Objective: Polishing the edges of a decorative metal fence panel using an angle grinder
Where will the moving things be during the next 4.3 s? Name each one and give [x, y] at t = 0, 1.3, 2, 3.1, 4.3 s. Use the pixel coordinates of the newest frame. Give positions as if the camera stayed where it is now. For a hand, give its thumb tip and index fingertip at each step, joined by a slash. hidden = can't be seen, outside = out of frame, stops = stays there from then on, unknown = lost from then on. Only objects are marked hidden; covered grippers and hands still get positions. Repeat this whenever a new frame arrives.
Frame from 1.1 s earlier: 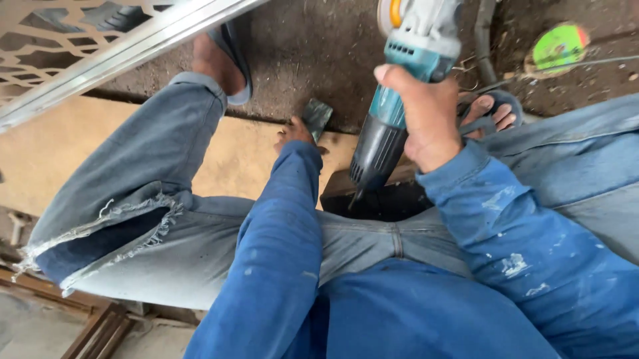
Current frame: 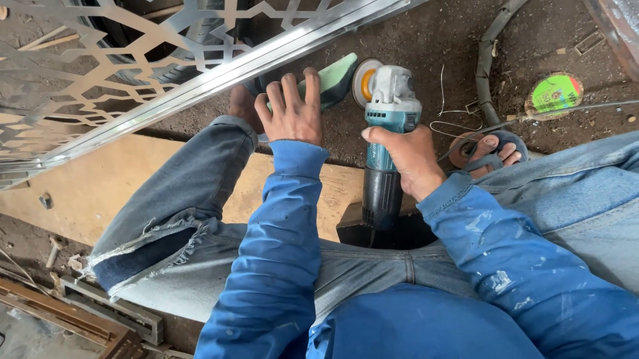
teal angle grinder: [387, 135] [409, 99] [404, 60] [397, 53] [398, 57]
green polishing compound bar: [327, 81] [346, 172] [314, 167] stops
left hand: [298, 94]/[305, 73] [348, 135]/[339, 135] [394, 140]/[370, 101] [387, 127]/[367, 89] [393, 129]/[372, 96]
right hand: [365, 134]/[375, 131] [375, 93]/[401, 89] [364, 71]/[388, 56] [352, 59]/[390, 39] [360, 66]/[391, 48]

